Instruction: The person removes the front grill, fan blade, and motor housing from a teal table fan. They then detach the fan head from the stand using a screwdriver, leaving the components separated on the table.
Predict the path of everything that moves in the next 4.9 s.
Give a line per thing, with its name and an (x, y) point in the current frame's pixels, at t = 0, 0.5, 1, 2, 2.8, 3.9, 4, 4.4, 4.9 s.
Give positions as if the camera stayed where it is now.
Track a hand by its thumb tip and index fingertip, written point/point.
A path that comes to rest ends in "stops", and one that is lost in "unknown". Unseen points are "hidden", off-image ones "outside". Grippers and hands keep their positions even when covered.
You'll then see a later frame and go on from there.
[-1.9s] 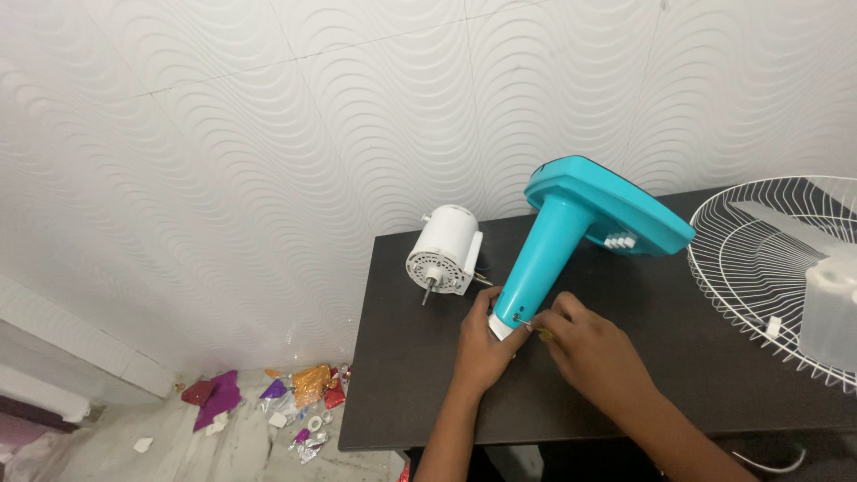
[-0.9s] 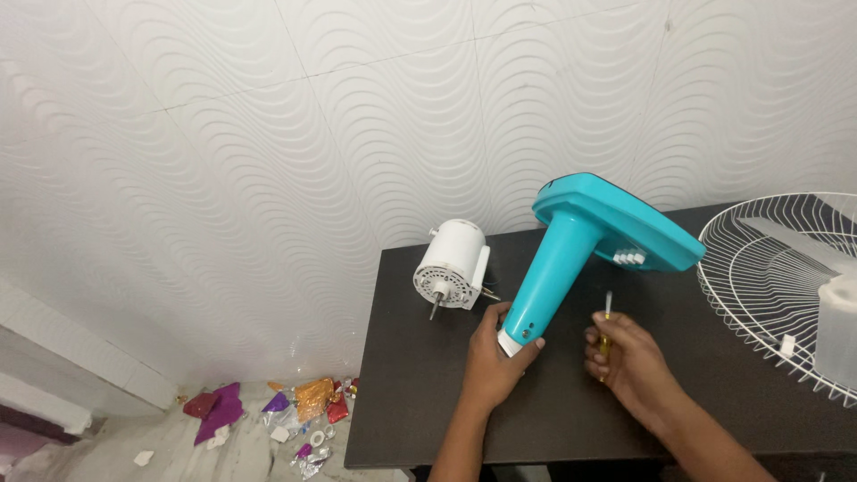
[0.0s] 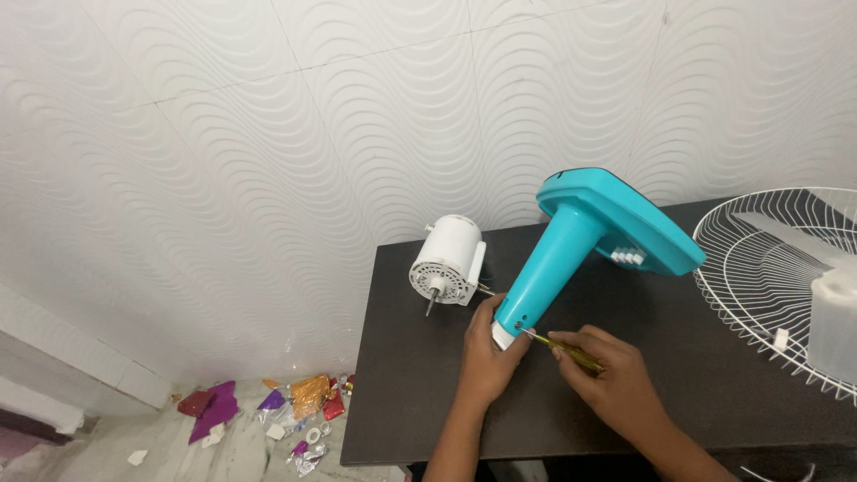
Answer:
teal fan stand: (577, 234) (576, 235) (576, 236) (553, 229) (552, 232) (549, 237) (549, 236) stops
yellow-handled screwdriver: (562, 348) (561, 348) (563, 345) (567, 300) (605, 342) (787, 316) (793, 307) (752, 280) (713, 282)
white wire fan grill: (807, 288) (807, 288) (807, 288) (807, 288) (807, 288) outside (840, 261) (815, 262) (815, 262)
translucent fan blade: (837, 285) (837, 285) (837, 285) (837, 285) (837, 285) (837, 253) (814, 244) (803, 246) (803, 246)
left hand: (532, 330)/(510, 297) (531, 331)/(509, 297) (532, 333)/(511, 298) (519, 319)/(499, 294) (522, 322)/(498, 296) (534, 325)/(512, 308) stops
right hand: (557, 356)/(551, 333) (553, 357)/(548, 337) (545, 347)/(548, 342) (557, 307)/(556, 294) (596, 348)/(599, 341) (778, 320)/(790, 311) (774, 312)/(784, 303) (722, 291)/(732, 283) (705, 293)/(710, 285)

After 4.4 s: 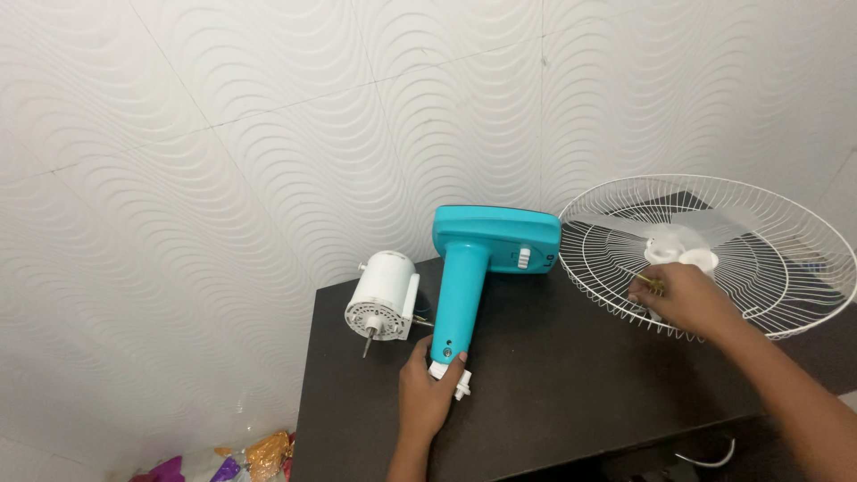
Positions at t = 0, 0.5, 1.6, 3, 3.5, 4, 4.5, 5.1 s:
teal fan stand: (469, 266) (464, 269) (486, 257) stops
yellow-handled screwdriver: (651, 283) (622, 288) (512, 364) (490, 352) (477, 362) (475, 371) stops
left hand: (463, 353)/(443, 339) (461, 356)/(442, 343) (449, 349)/(422, 319) (455, 359)/(422, 319) (451, 362)/(425, 319) stops
right hand: (629, 296)/(637, 288) (617, 299)/(622, 291) (510, 371)/(502, 358) (474, 368)/(475, 354) (449, 365)/(461, 359) (448, 368)/(455, 353) (452, 372)/(458, 360) (455, 372)/(462, 365)

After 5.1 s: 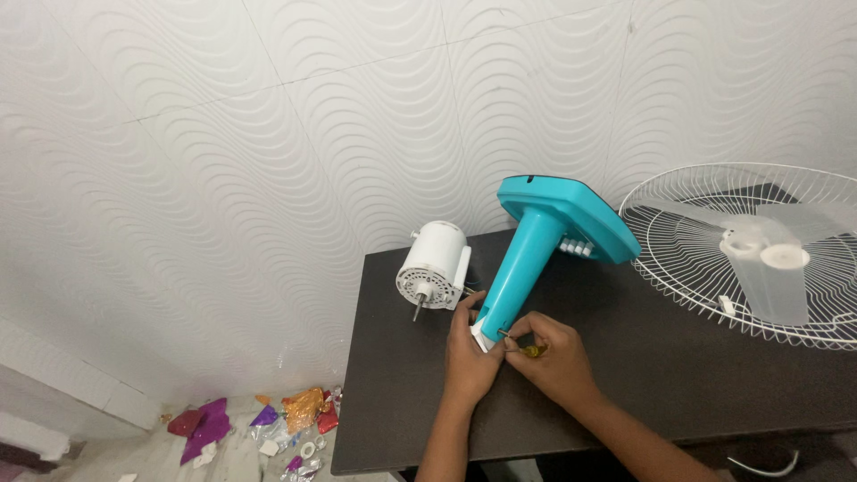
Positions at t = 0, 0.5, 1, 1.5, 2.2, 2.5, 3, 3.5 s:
yellow-handled screwdriver: (529, 351) (540, 348) (552, 334) (589, 329) (746, 263) (702, 264) (682, 270) (674, 270)
small metal bolt: (505, 332) (510, 330) (516, 323) (556, 327) hidden hidden hidden hidden
right hand: (506, 346)/(514, 339) (514, 339)/(524, 333) (521, 331)/(525, 326) (559, 331)/(555, 323) (719, 281)/(722, 275) (687, 278)/(691, 274) (692, 282)/(688, 271) (695, 279)/(687, 274)

